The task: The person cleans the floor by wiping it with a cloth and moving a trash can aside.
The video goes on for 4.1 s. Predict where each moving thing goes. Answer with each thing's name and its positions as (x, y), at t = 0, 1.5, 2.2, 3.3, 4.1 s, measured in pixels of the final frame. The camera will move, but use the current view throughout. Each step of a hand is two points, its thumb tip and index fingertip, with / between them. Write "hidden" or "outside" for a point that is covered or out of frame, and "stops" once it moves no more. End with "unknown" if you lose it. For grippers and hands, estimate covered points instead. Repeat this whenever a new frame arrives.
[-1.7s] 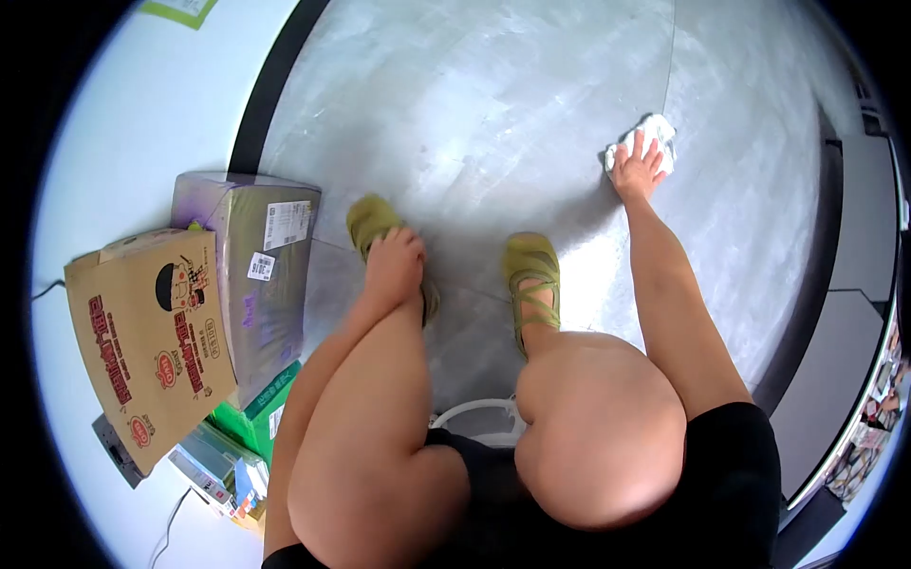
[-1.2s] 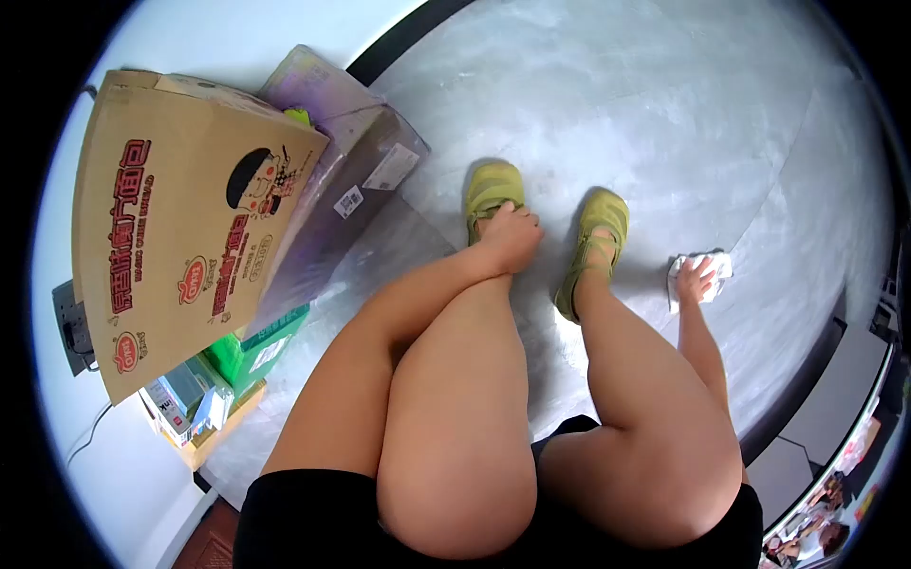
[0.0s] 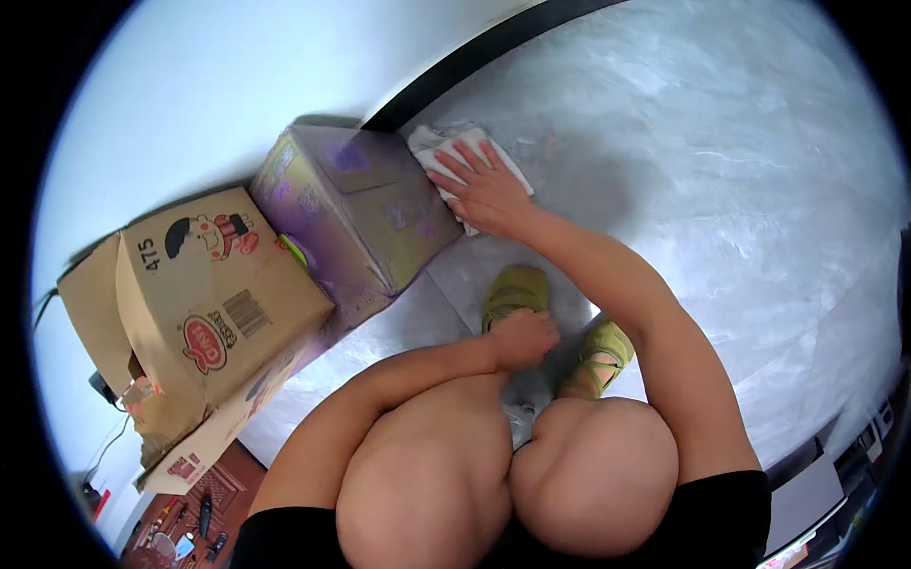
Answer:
white cleaning cloth: (464, 168) (729, 248) (698, 351) (727, 377) (774, 270)
left hand: (539, 351)/(544, 342) (544, 343)/(546, 342) (548, 340)/(548, 341) (629, 295)/(628, 296) (637, 292)/(638, 295)
right hand: (452, 201)/(433, 171) (693, 255)/(713, 228) (665, 371)/(684, 347) (698, 376)/(726, 367) (749, 264)/(768, 248)

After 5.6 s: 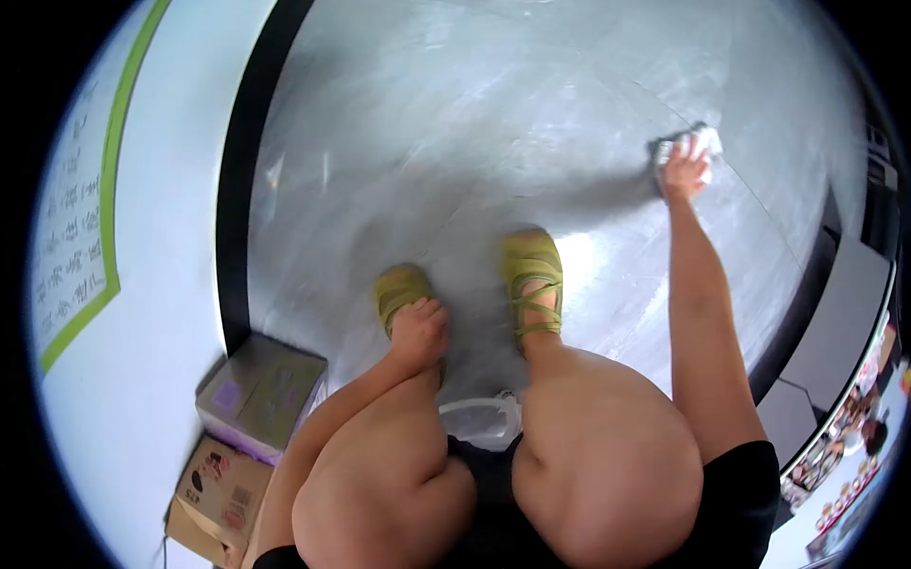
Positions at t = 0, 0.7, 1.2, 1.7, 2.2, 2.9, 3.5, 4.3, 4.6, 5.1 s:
white cleaning cloth: (688, 154) (374, 191) (338, 160) (327, 59) (312, 68) (680, 200) (661, 307) (669, 342) (595, 422) (687, 347)
left hand: (442, 326)/(441, 327) (439, 331)/(437, 328) (438, 336)/(436, 327) (438, 338)/(435, 328) (435, 336)/(435, 329) (439, 326)/(442, 328) (446, 324)/(446, 328) (598, 278)/(600, 285) (604, 281)/(605, 288) (609, 276)/(607, 280)
right hand: (666, 144)/(686, 133) (397, 232)/(365, 209) (334, 196)/(309, 181) (310, 88)/(297, 67) (307, 90)/(290, 74) (651, 188)/(670, 183) (638, 313)/(661, 295) (651, 344)/(672, 331) (571, 434)/(587, 416) (677, 337)/(697, 332)

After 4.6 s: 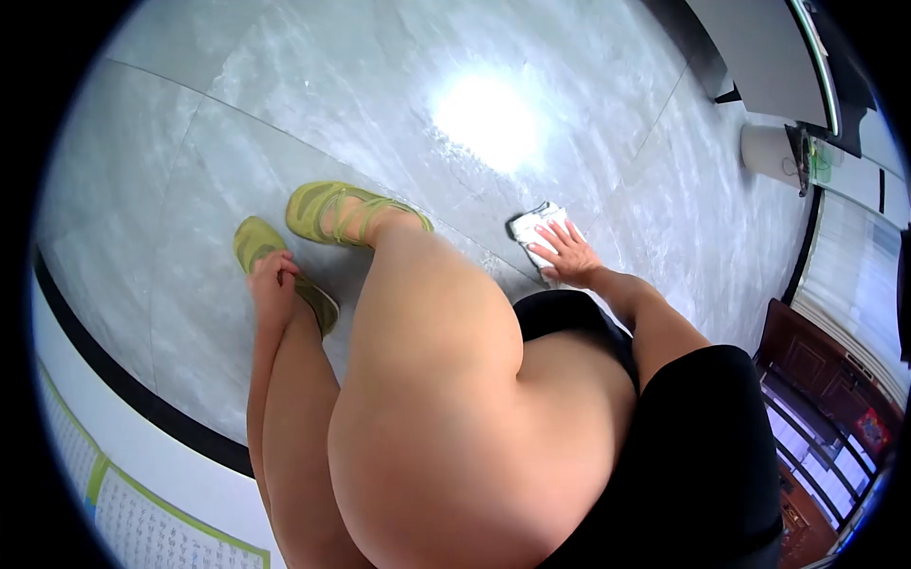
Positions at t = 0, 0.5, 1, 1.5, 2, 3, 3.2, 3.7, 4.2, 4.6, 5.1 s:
white cleaning cloth: (544, 235) (444, 96) (579, 192) (393, 109) (616, 168) (640, 153) (583, 69) (620, 93) (527, 5) (617, 49) outside
left hand: (286, 270)/(291, 271) (292, 252)/(296, 254) (292, 255)/(296, 256) (305, 261)/(310, 261) (326, 252)/(333, 255) (329, 226)/(336, 225) (331, 224)/(338, 223) (327, 222)/(330, 222) (325, 220)/(325, 223) (323, 211)/(328, 214) (320, 207)/(323, 211)
right hand: (543, 273)/(528, 245) (416, 119)/(420, 82) (557, 203)/(580, 180) (370, 135)/(359, 102) (598, 166)/(621, 156) (622, 141)/(642, 139) (560, 64)/(577, 52) (598, 96)/(620, 83) (496, 10)/outside (592, 56)/(608, 40) outside

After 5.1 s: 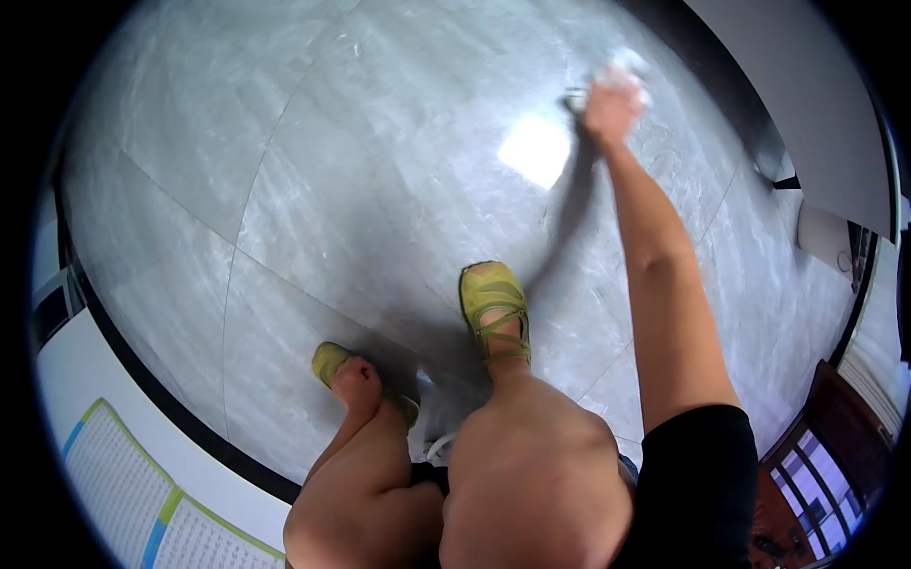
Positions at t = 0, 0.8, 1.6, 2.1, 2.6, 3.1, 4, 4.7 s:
white cleaning cloth: (611, 88) (644, 92) (591, 32) (353, 45) (302, 139) (264, 190) (392, 209) (296, 304)
left hand: (364, 365)/(367, 370) (363, 366)/(365, 370) (364, 364)/(363, 371) (364, 366)/(364, 369) (361, 367)/(362, 371) (359, 371)/(358, 375) (353, 372)/(355, 376) (305, 398)/(308, 400)
right hand: (589, 87)/(603, 73) (625, 89)/(645, 77) (572, 39)/(581, 18) (337, 77)/(327, 51) (310, 172)/(288, 155) (264, 222)/(246, 203) (387, 245)/(373, 208) (316, 324)/(289, 307)

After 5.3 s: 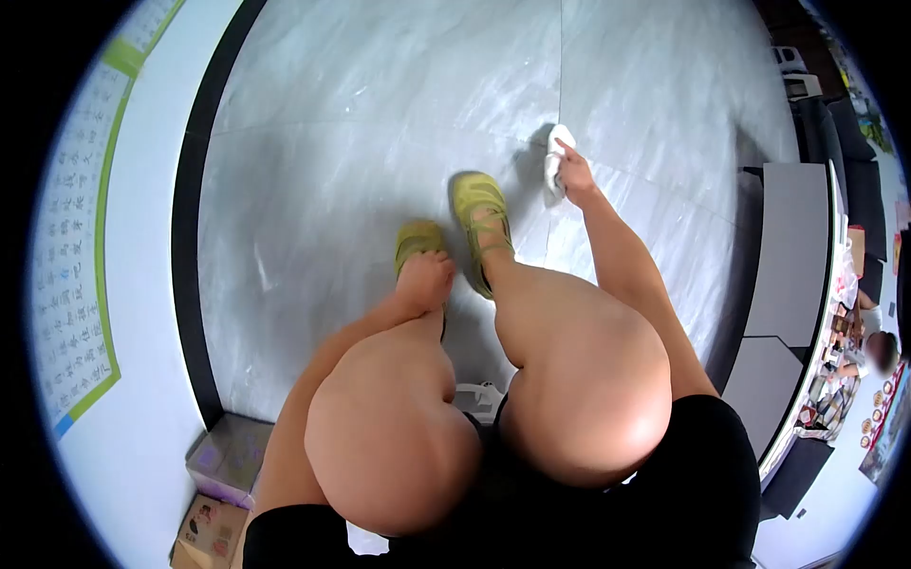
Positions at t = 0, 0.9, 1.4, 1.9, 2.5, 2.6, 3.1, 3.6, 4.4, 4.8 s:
white cleaning cloth: (557, 159) (541, 193) (532, 211) (508, 93) (498, 61) (464, 77) (548, 109) (552, 113) (567, 78) (392, 80)
left hand: (448, 276)/(446, 278) (416, 207)/(416, 211) (416, 206)/(418, 209) (417, 204)/(416, 207) (416, 203)/(416, 205) (415, 206)/(415, 207) (419, 211)/(417, 212) (371, 166)/(371, 167) stops

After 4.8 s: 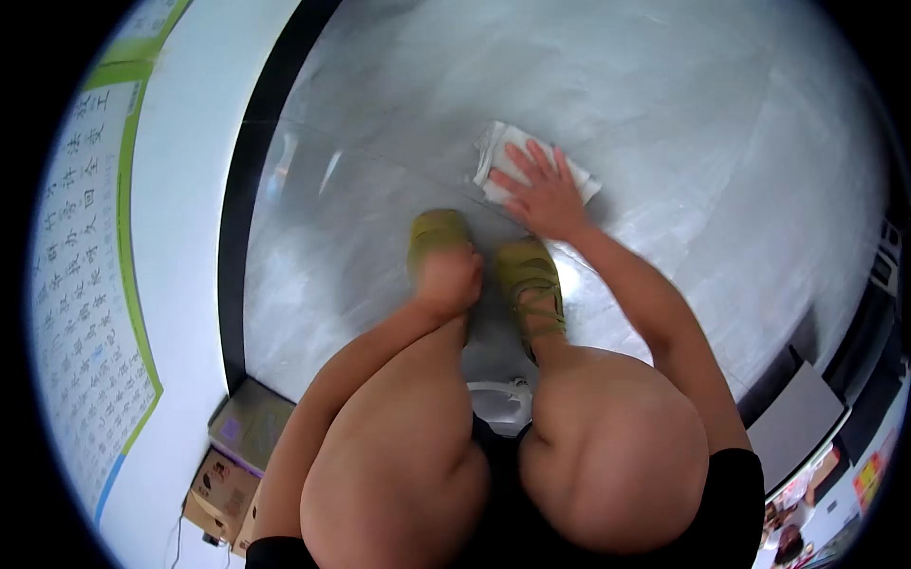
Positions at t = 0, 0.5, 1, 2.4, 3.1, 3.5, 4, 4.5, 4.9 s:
white cleaning cloth: (530, 168) (490, 143) (459, 101) (371, 57) outside (360, 112) (538, 30) (531, 84) (561, 141)
right hand: (509, 202)/(494, 173) (480, 177)/(456, 150) (445, 128)/(424, 103) (350, 86)/(332, 71) outside (342, 138)/(322, 116) (503, 40)/(513, 11) (510, 112)/(498, 78) (541, 170)/(536, 131)

